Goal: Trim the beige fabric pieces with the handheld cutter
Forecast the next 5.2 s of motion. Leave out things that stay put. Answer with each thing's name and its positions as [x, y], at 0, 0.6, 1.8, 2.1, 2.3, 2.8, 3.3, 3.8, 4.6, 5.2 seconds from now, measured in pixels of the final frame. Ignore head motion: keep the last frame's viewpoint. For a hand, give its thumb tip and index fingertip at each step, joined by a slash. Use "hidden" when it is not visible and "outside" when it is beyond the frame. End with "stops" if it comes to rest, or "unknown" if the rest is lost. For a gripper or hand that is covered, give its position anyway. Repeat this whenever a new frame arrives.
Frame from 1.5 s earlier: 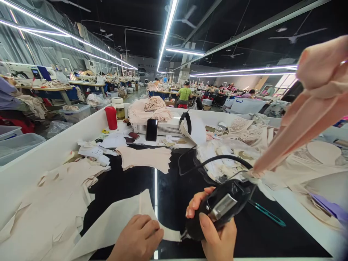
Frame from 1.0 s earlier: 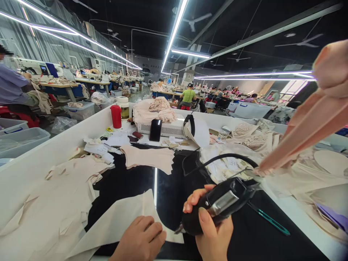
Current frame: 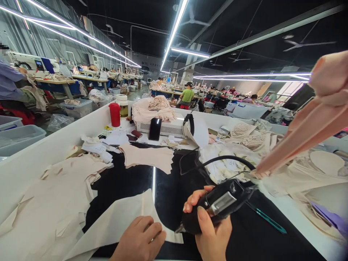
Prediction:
black handheld electric cutter: [215, 207] [210, 210] [217, 185] [208, 182] [205, 179] [197, 178] [194, 181] [194, 188] [190, 199] [200, 193]
beige fabric piece with curved edge: [125, 223] [124, 223] [141, 218] [150, 220] [153, 217] [153, 218] [151, 219] [145, 223] [138, 231] [143, 225]
left hand: [160, 232]/[164, 236] [160, 233]/[164, 235] [138, 228]/[148, 230] [149, 226]/[156, 222] [160, 235]/[170, 208] [162, 242]/[164, 214] [161, 245]/[163, 216] [159, 244]/[170, 212] [156, 247]/[176, 207] [148, 240]/[145, 238]
right hand: [200, 202]/[205, 191] [197, 208]/[201, 195] [201, 181]/[209, 175] [194, 180]/[202, 172] [190, 177]/[197, 172] [182, 178]/[188, 177] [181, 179]/[186, 174] [178, 187]/[184, 179] [174, 198]/[177, 188] [187, 192]/[190, 181]

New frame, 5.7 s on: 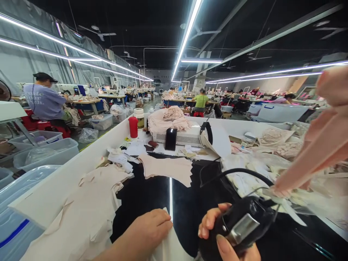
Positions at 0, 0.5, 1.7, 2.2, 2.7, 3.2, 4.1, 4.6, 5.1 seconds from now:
black handheld electric cutter: [239, 229] [232, 209] [201, 191] [208, 195] [207, 199] [219, 205] [233, 215] [256, 237] [255, 237]
beige fabric piece with curved edge: [167, 245] [168, 240] [169, 236] [169, 240] [169, 242] [169, 243] [155, 240] [150, 237] [151, 239]
left hand: [167, 231]/[174, 228] [168, 232]/[170, 232] [167, 228]/[172, 230] [166, 234]/[170, 233] [165, 234]/[170, 233] [176, 247]/[175, 247] [176, 245]/[179, 247] [178, 251]/[186, 255] [182, 257]/[190, 253]
right hand: [220, 228]/[221, 209] [212, 206]/[217, 193] [188, 189]/[194, 181] [193, 193]/[199, 183] [191, 196]/[199, 187] [201, 202]/[208, 190] [213, 212]/[220, 198] [235, 230]/[238, 215] [233, 229]/[237, 214]

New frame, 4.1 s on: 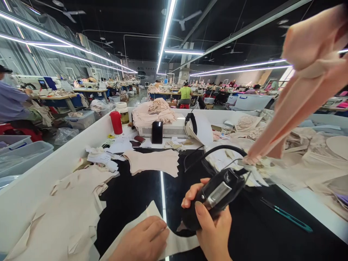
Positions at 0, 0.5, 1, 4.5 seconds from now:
black handheld electric cutter: [214, 199] [232, 215] [231, 215] hidden
beige fabric piece with curved edge: [144, 236] [139, 234] [139, 236] [152, 167]
left hand: [165, 236]/[168, 236] [167, 240]/[174, 242] [171, 246]/[178, 240] [131, 155]/[136, 149]
right hand: [196, 199]/[202, 185] [215, 213]/[218, 198] [213, 212]/[217, 197] unknown

